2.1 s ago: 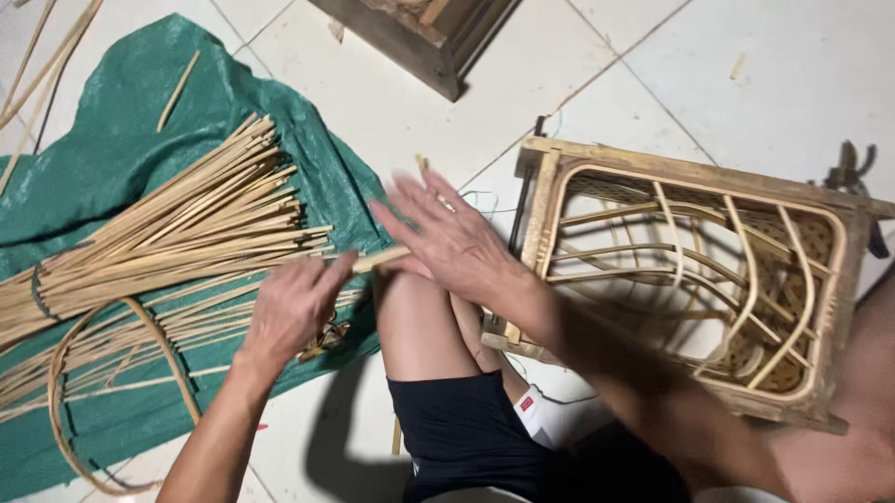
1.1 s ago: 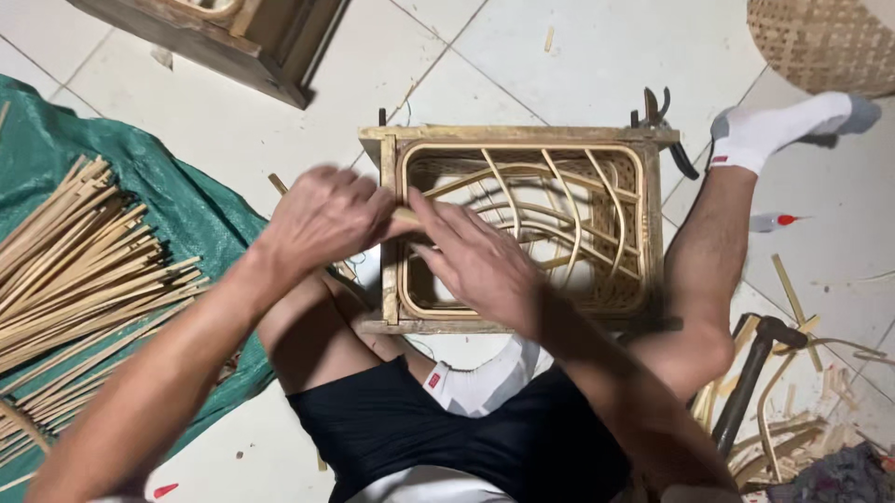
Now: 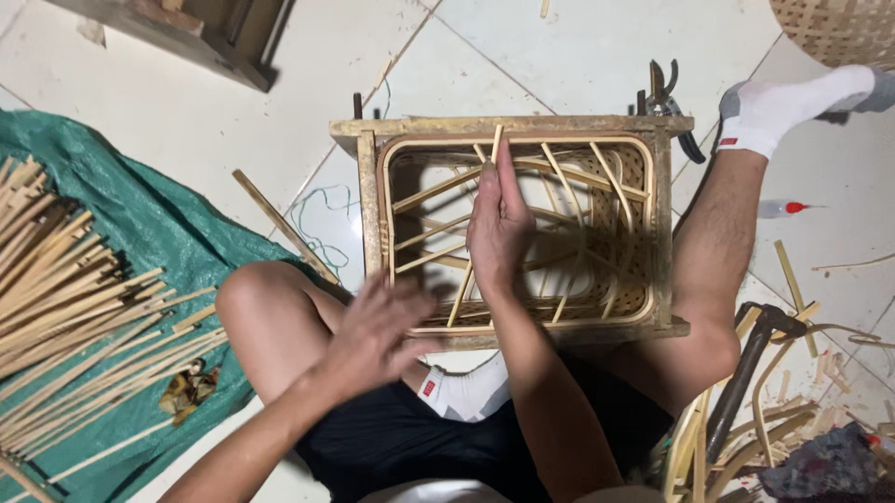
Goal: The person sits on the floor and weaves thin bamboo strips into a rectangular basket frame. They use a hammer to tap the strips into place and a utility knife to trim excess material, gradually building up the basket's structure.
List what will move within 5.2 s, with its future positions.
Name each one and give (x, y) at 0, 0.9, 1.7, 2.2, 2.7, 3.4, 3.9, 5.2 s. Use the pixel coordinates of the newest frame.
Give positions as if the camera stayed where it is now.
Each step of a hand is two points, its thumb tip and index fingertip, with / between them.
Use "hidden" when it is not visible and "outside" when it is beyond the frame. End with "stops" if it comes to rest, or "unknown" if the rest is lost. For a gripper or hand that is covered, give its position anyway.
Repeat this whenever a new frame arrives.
thin bamboo strip: (478, 231) (481, 245) (477, 249) (482, 251) (475, 237) stops
wooden mold frame with bamboo basket: (515, 232) (527, 225) (527, 229) (522, 239) (497, 223) (505, 232) (503, 241) (523, 233)
dark ball-peen hammer: (748, 363) (748, 363) (748, 363) (748, 363) (748, 363) (796, 375) (852, 416) (400, 314)
left hand: (437, 333)/(434, 289) (422, 151)/(471, 130) (420, 149)/(468, 129) (424, 363)/(444, 332) (408, 351)/(433, 325) (387, 320)/(372, 279) (370, 319)/(351, 278) (326, 295)/(364, 277)
right hand: (487, 172)/(505, 140) (465, 172)/(466, 149) (460, 181)/(463, 158) (480, 203)/(469, 165) (635, 370)/(644, 354) (764, 383)/(791, 388) (784, 435)/(782, 434) (434, 337)/(427, 304)

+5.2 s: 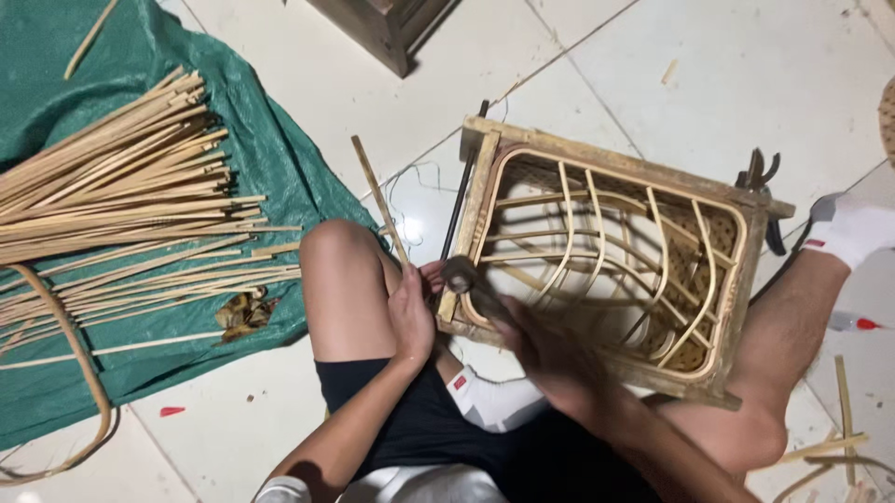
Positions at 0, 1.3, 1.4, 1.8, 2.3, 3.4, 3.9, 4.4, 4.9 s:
wooden mold frame with bamboo basket: (604, 263) (602, 262) (591, 267) (590, 265) (601, 273) (568, 208) (589, 215) (588, 210) (589, 220)
dark ball-peen hammer: (482, 298) (590, 157) (607, 153) (602, 160) (639, 184) (790, 229) (717, 346) (699, 329) (774, 198)
left hand: (406, 261)/(437, 259) (496, 292)/(444, 219) (487, 285)/(444, 211) (464, 273)/(446, 206) (494, 312)/(490, 262) (490, 281)/(465, 244) (493, 232)/(484, 198) (481, 261)/(471, 227) (478, 262)/(468, 229)
right hand: (508, 329)/(503, 298) (606, 196)/(595, 172) (618, 193)/(607, 170) (634, 184)/(624, 163) (666, 220)/(658, 196) (775, 261)/(773, 255) (702, 384)/(694, 370) (709, 366)/(719, 337) (783, 234)/(784, 208)

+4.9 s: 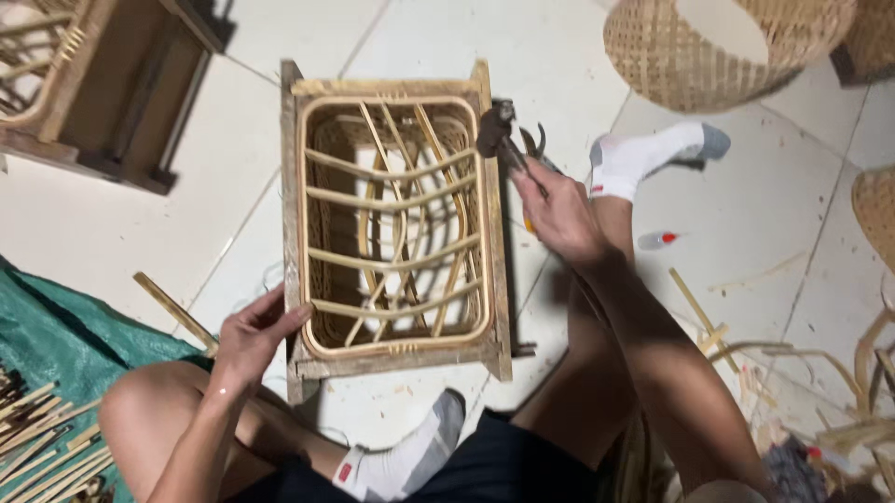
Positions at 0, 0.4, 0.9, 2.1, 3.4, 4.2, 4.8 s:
wooden mold frame with bamboo basket: (396, 226) (395, 226) (388, 201) (399, 199) (409, 225) (390, 252) (386, 249)
dark ball-peen hammer: (509, 149) (503, 110) (526, 258) (322, 339) (374, 85) (453, 107) (503, 173)
left hand: (304, 309)/(291, 282) (306, 311)/(292, 286) (313, 316)/(291, 283) (244, 331)/(287, 304) (380, 373)/(359, 321) (348, 390)/(330, 337) (343, 391)/(326, 335)
right hand: (520, 176)/(518, 154) (509, 137)/(501, 130) (536, 287)/(532, 284) (350, 369)/(341, 326) (394, 115)/(387, 102) (463, 130)/(458, 133) (518, 204)/(519, 181)

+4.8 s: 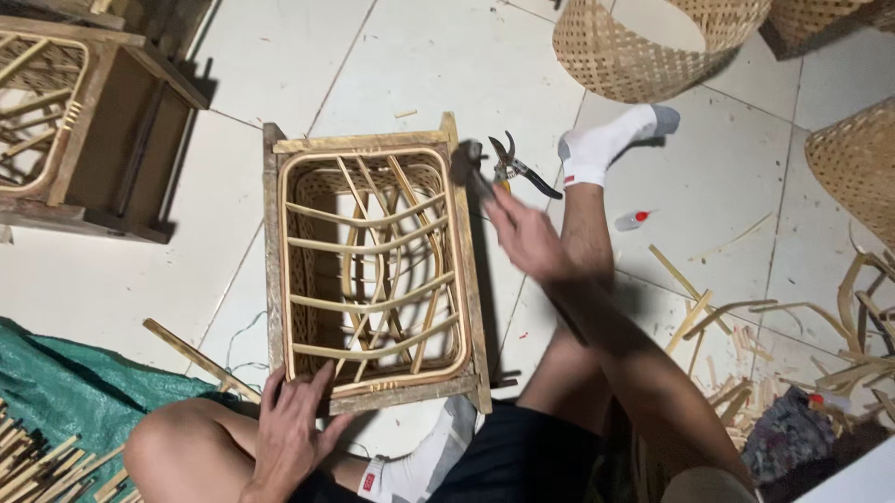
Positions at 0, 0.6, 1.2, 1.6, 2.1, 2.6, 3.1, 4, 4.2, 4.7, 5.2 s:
wooden mold frame with bamboo basket: (373, 268) (374, 250) (359, 254) (366, 250) (374, 275) (369, 278) (381, 278) (381, 281) (378, 274) (385, 290) (375, 293)
dark ball-peen hammer: (477, 180) (514, 253) (509, 316) (468, 407) (325, 454) (305, 365) (506, 207) (679, 379) (673, 376) hidden hidden
small glue bottle with red cap: (631, 221) (631, 221) (631, 221) (631, 221) (631, 221) (631, 221) (631, 221) (631, 221) (631, 221) (676, 247) (473, 188)
left hand: (349, 411)/(325, 360) (336, 406)/(360, 371) (321, 399)/(280, 355) (289, 377)/(262, 346) (229, 412)/(262, 375) (269, 386)/(271, 362) (371, 416)/(339, 349) (358, 424)/(330, 370) (353, 420)/(322, 371) (368, 446)/(336, 393) (390, 445)/(350, 393)
right hand: (495, 209)/(494, 185) (531, 289)/(521, 257) (532, 359)/(518, 332) (483, 440)/(481, 399) (360, 476)/(342, 426) (333, 384)/(327, 348) (515, 242)/(509, 214) (670, 383)/(676, 380) (664, 371)/(671, 370) (659, 241)/(666, 239) (457, 208)/(462, 178)

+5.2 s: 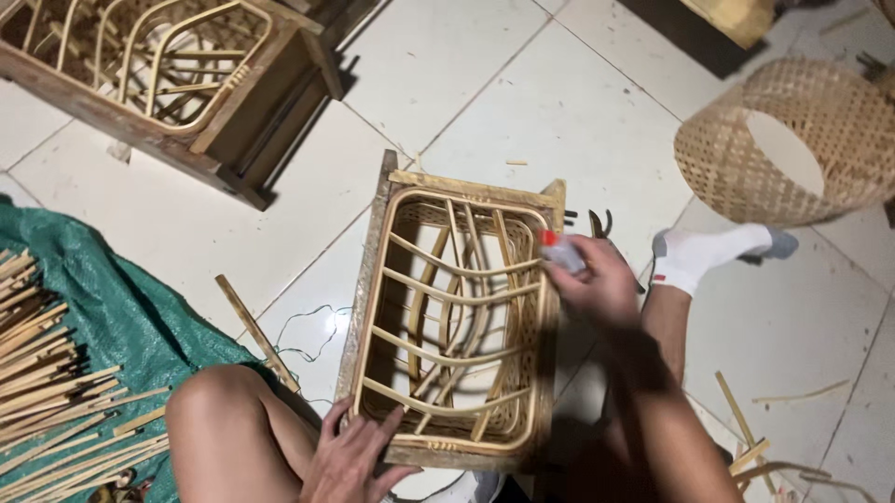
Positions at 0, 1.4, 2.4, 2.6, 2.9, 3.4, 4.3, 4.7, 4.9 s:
small glue bottle with red cap: (562, 253) (483, 209) (502, 206) (503, 207) (521, 201) (532, 210) (577, 216) (575, 221) (595, 224)
left hand: (414, 469)/(394, 404) (415, 214)/(381, 176) (412, 214)/(380, 173) (412, 213)/(378, 174) (409, 215)/(379, 176) (411, 213)/(382, 175) (409, 214)/(385, 178) (408, 215)/(382, 178) (428, 216)/(376, 167)
right hand: (551, 268)/(562, 243) (481, 224)/(485, 193) (509, 220)/(507, 191) (511, 220)/(509, 192) (526, 212)/(524, 187) (544, 223)/(538, 194) (580, 233)/(583, 202) (586, 236)/(585, 212) (583, 240)/(596, 217)

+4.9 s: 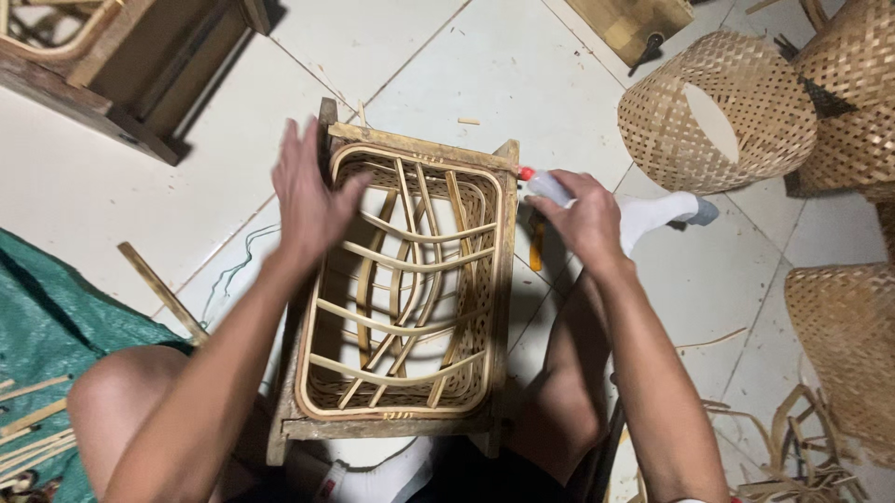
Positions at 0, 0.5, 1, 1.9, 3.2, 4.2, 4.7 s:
wooden mold frame with bamboo basket: (403, 284) (403, 284) (403, 284) (408, 266) (403, 265) (408, 242) (408, 250)
small glue bottle with red cap: (545, 184) (532, 234) (509, 244) (515, 317) (495, 387) (506, 410) (496, 408)
left hand: (371, 170)/(306, 107) (503, 466)/(494, 427) (423, 480)/(415, 472) (316, 350)/(288, 312) (310, 352)/(291, 314) (334, 408)/(267, 329) (337, 415)/(273, 333)
right hand: (535, 202)/(549, 177) (537, 227)/(520, 237) (521, 238)/(498, 241) (524, 307)/(503, 324) (503, 382)/(485, 399) (501, 429)/(514, 392) (501, 426)/(505, 397)

